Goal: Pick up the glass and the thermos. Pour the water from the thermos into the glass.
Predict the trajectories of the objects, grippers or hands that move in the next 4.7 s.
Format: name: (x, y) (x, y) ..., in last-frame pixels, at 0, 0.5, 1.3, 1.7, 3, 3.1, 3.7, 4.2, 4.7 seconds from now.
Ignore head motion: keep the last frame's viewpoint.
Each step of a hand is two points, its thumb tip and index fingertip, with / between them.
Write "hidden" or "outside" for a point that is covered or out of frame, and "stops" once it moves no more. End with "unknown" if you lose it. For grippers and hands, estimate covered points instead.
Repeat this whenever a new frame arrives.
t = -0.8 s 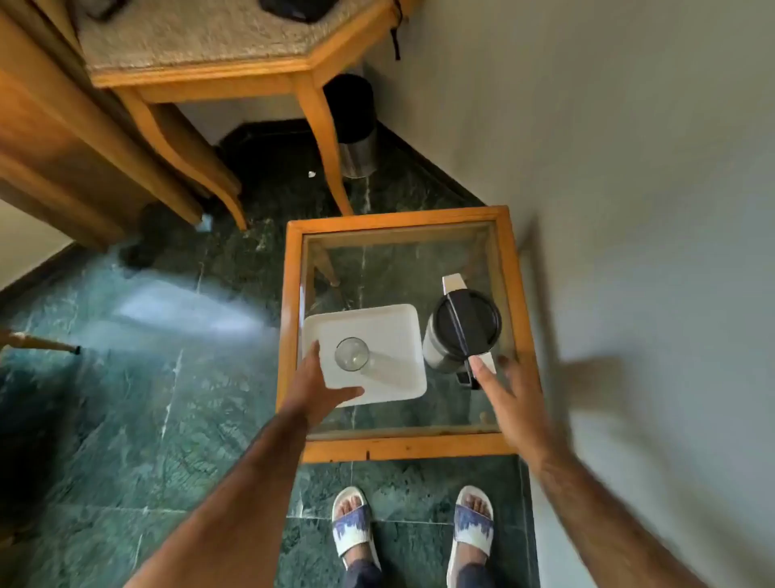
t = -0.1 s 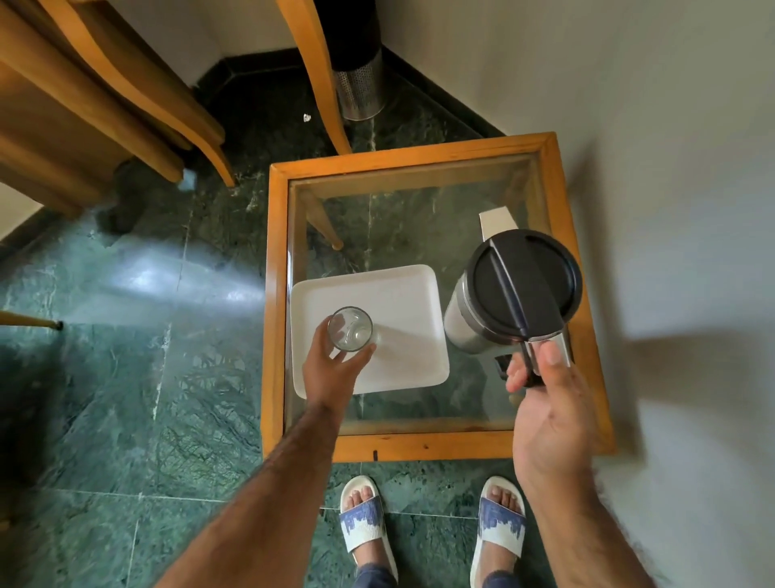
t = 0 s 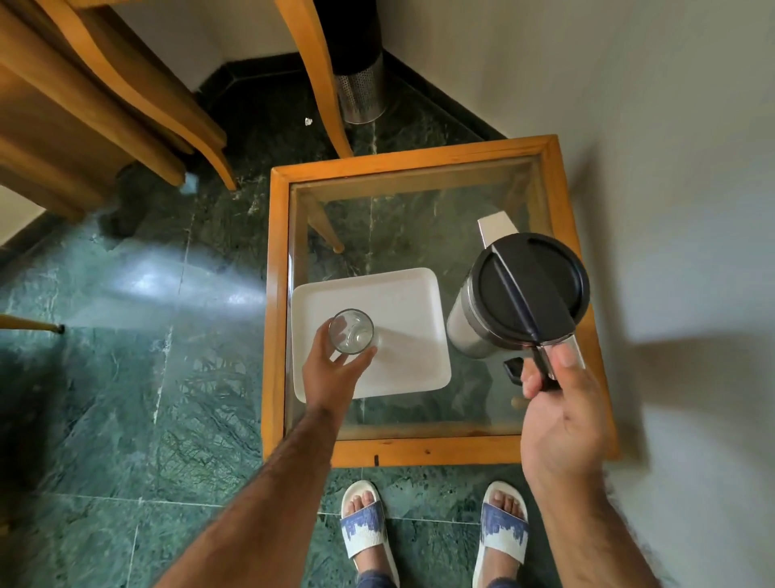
clear drinking glass: (351, 332) (346, 309) (108, 29) hidden hidden hidden hidden hidden hidden
steel thermos with black lid and handle: (516, 301) (575, 296) hidden hidden hidden hidden hidden hidden hidden
left hand: (378, 351)/(347, 324) (376, 337)/(344, 295) unknown
right hand: (557, 349)/(540, 379) (682, 326)/(671, 355) unknown

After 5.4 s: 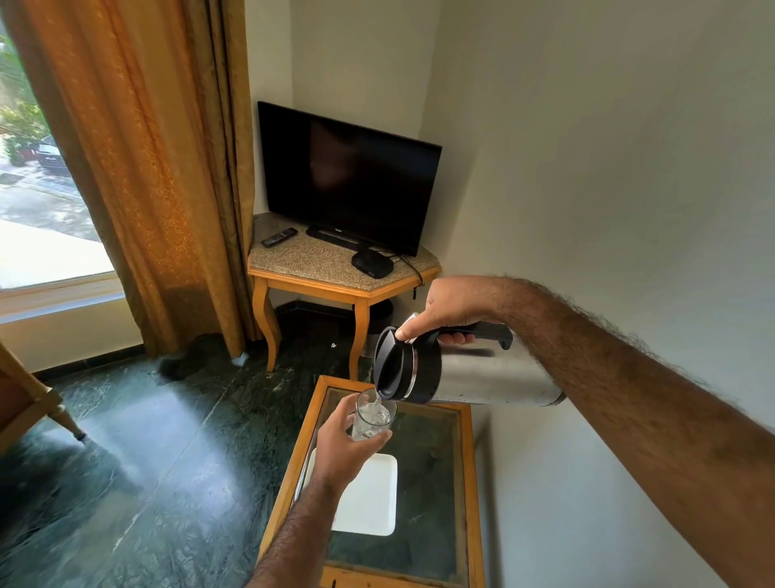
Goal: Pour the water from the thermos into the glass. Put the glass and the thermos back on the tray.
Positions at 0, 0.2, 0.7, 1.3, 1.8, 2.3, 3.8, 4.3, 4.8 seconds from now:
clear drinking glass: (373, 416) (372, 415) (373, 416) (371, 417) (369, 419) (368, 416) (348, 471) (350, 483) (348, 483)
steel thermos with black lid and handle: (466, 370) (466, 370) (468, 370) (468, 373) (465, 374) (462, 386) hidden (442, 462) (439, 464)
left hand: (391, 433)/(367, 397) (391, 431)/(366, 396) (393, 432)/(367, 396) (391, 436)/(365, 399) (389, 435)/(363, 399) (387, 434)/(364, 399) (359, 488)/(348, 464) (361, 495)/(348, 474) (359, 496)/(345, 474)

